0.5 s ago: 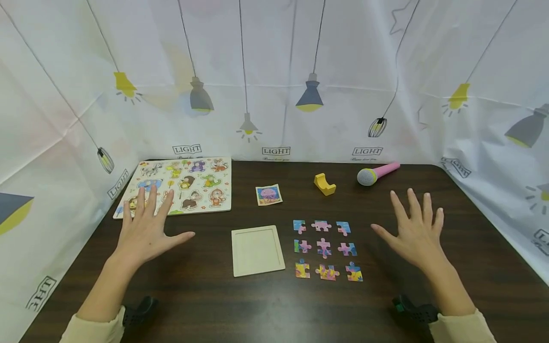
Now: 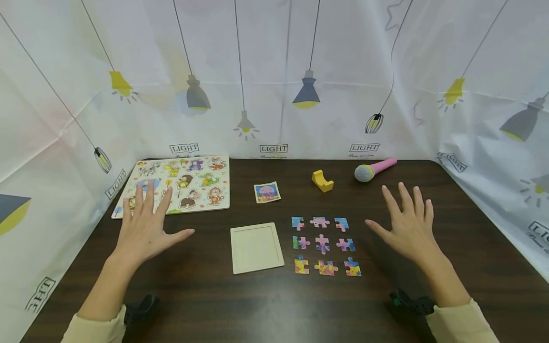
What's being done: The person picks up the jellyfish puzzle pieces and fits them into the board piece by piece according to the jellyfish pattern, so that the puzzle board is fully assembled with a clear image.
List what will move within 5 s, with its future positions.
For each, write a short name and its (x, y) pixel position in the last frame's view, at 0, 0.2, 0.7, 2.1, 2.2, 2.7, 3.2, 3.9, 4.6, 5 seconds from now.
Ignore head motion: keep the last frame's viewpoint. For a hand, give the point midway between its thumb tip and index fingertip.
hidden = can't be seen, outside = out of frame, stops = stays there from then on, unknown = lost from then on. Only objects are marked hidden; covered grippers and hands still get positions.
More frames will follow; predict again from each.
blue corner puzzle piece with pink tab: (298, 223) (298, 223) (298, 223) (298, 223) (298, 223) (298, 223) (298, 220) (296, 220) (291, 216) (280, 218)
left hand: (195, 207) (197, 209) (210, 213) (249, 246) stops
right hand: (381, 203) (376, 204) (362, 205) (304, 213) (302, 215) (306, 220) (307, 221) (305, 217) (303, 212) (291, 215)

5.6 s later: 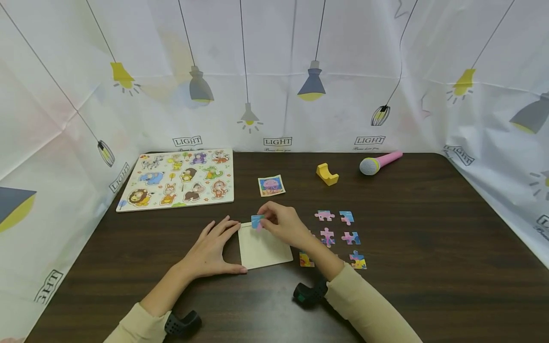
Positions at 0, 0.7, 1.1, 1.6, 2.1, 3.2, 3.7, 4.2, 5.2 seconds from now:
blue corner puzzle piece with pink tab: (257, 222) (247, 229) stops
right hand: (270, 217) (260, 221) (259, 223) (259, 225) (259, 226) (256, 233) (261, 228) (284, 215) (319, 215)

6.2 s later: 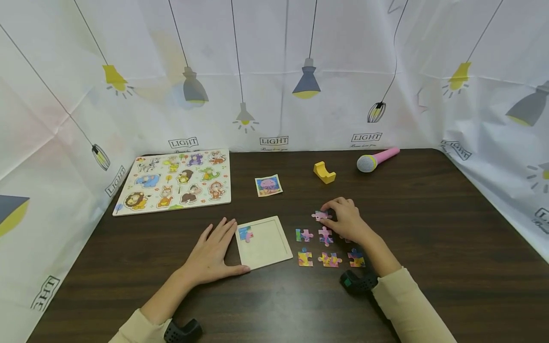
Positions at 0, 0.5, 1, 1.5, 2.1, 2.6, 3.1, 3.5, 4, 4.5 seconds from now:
pink jellyfish head puzzle piece: (322, 215) (321, 217) (320, 212) (311, 210) (287, 214) (269, 222) (258, 228) stops
right hand: (329, 214) (329, 216) (330, 209) (322, 207) (299, 211) (282, 218) (272, 222) (270, 223) stops

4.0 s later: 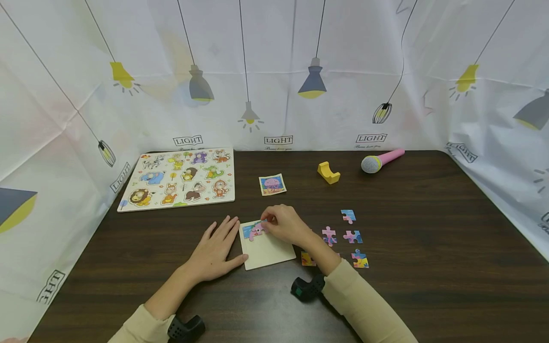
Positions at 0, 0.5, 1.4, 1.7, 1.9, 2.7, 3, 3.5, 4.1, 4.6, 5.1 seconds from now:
right hand: (272, 221) (270, 223) (271, 224) (273, 222) (278, 217) (326, 200) (345, 197) (355, 206) (357, 212) (358, 210) (357, 203)

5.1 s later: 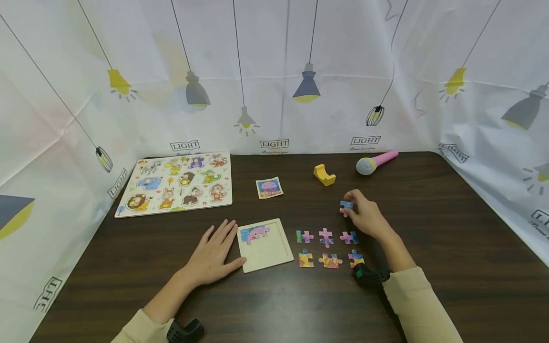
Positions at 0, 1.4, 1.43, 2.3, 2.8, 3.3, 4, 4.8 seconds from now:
blue corner puzzle piece with pink patch: (346, 207) (309, 204) (307, 204) (277, 220) (271, 226) stops
right hand: (353, 203) (312, 201) (311, 202) (285, 217) (279, 222) (280, 223) (280, 226) (294, 226)

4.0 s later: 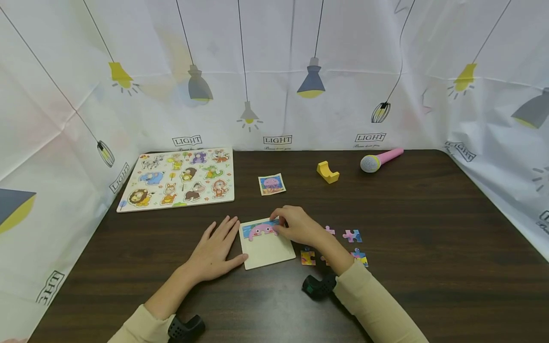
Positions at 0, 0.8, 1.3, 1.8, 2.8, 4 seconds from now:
green and pink edge puzzle piece: (307, 234) (307, 234) (307, 234) (307, 233) (308, 227) (285, 228)
right hand: (282, 223) (296, 224) (309, 231) (314, 233) (318, 226) (296, 223)

